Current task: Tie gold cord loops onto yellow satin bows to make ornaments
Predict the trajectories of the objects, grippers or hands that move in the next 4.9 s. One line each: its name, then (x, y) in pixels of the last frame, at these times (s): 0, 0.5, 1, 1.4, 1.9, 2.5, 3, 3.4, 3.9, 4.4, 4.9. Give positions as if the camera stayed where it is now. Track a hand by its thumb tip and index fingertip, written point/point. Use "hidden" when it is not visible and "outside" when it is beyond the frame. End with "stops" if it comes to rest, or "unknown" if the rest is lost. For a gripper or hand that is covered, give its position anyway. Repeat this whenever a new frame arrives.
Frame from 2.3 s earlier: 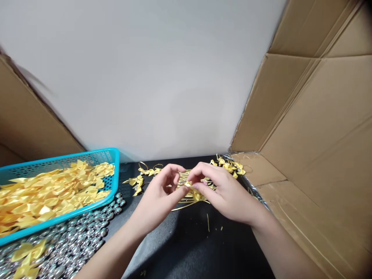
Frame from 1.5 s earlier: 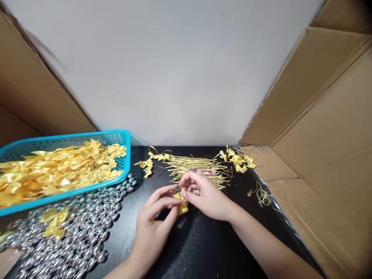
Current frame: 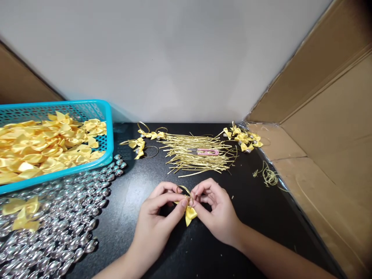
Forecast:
yellow satin bow with gold cord loop: (189, 209) (189, 211) (194, 213) (195, 212) (195, 211) (191, 210) (195, 217) (195, 220) stops
left hand: (186, 201)/(190, 208) (184, 200)/(188, 207) (190, 206)/(194, 207) (194, 209)/(197, 212) (194, 204)/(192, 213) (190, 203)/(189, 209) (194, 211)/(193, 219) (195, 212)/(193, 222) stops
right hand: (191, 203)/(196, 198) (191, 200)/(190, 202) (194, 199)/(193, 204) (195, 197)/(192, 201) (195, 197)/(192, 200) (197, 201)/(192, 204) (195, 201)/(194, 204) (195, 208)/(190, 214) (198, 205)/(196, 212) (196, 209)/(195, 215) (194, 212)/(194, 218)

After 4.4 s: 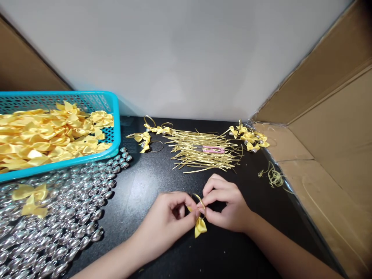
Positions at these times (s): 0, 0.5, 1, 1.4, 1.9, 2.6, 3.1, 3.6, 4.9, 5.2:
yellow satin bow with gold cord loop: (199, 219) (198, 218) (199, 218) (199, 218) (201, 217) (196, 211) (195, 207) stops
left hand: (201, 212)/(198, 221) (199, 210)/(196, 219) (198, 210)/(198, 219) (199, 208)/(199, 218) (198, 207)/(199, 218) (194, 206)/(195, 214) (192, 204)/(195, 208) (190, 202)/(193, 209) (192, 203)/(195, 207) (191, 203)/(192, 206)

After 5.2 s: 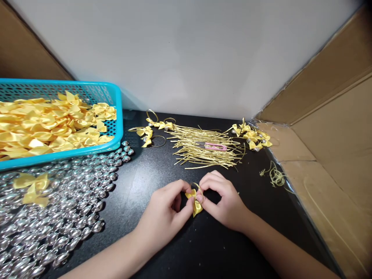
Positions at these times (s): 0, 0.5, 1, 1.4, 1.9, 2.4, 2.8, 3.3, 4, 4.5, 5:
yellow satin bow with gold cord loop: (195, 201) (194, 200) (195, 203) (197, 205) (198, 205) (198, 208) (198, 205) (197, 204) (196, 198) (193, 201) (192, 201)
left hand: (193, 198)/(193, 201) (192, 200)/(193, 204) (192, 202)/(197, 203) (191, 202)/(196, 207) (192, 200)/(196, 204) (191, 202)/(196, 205) (192, 202)/(195, 204) (193, 202)/(197, 201) (191, 200)/(194, 205) (191, 200)/(190, 192) (192, 200)/(193, 200)
right hand: (199, 194)/(202, 200) (199, 195)/(200, 201) (198, 196)/(201, 202) (199, 195)/(201, 201) (200, 197)/(201, 202) (201, 198)/(200, 198) (199, 198)/(200, 199) (200, 196)/(201, 191) (204, 188)/(206, 184) (195, 200)/(196, 200) (197, 197)/(197, 201)

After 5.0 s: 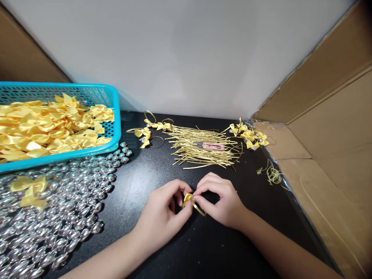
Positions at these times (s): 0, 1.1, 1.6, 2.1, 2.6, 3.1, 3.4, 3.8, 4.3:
yellow satin bow with gold cord loop: (191, 201) (189, 202) (189, 202) (191, 202) (193, 203) (192, 203) (191, 201) (190, 192) (189, 192)
left hand: (190, 199)/(192, 200) (189, 197)/(190, 205) (188, 201)/(191, 207) (191, 200)/(193, 208) (194, 198)/(197, 205) (193, 197)/(195, 203) (190, 194)/(192, 202) stops

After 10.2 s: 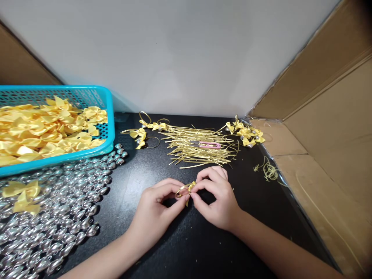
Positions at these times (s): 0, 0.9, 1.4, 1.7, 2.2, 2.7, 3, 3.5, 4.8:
left hand: (187, 196)/(191, 199) (187, 196)/(189, 197) (186, 196)/(186, 197) (187, 196)/(188, 196) (186, 196)/(184, 195) (186, 196)/(183, 199) (183, 195)/(184, 197) (178, 185)/(184, 186) (184, 192)/(184, 197)

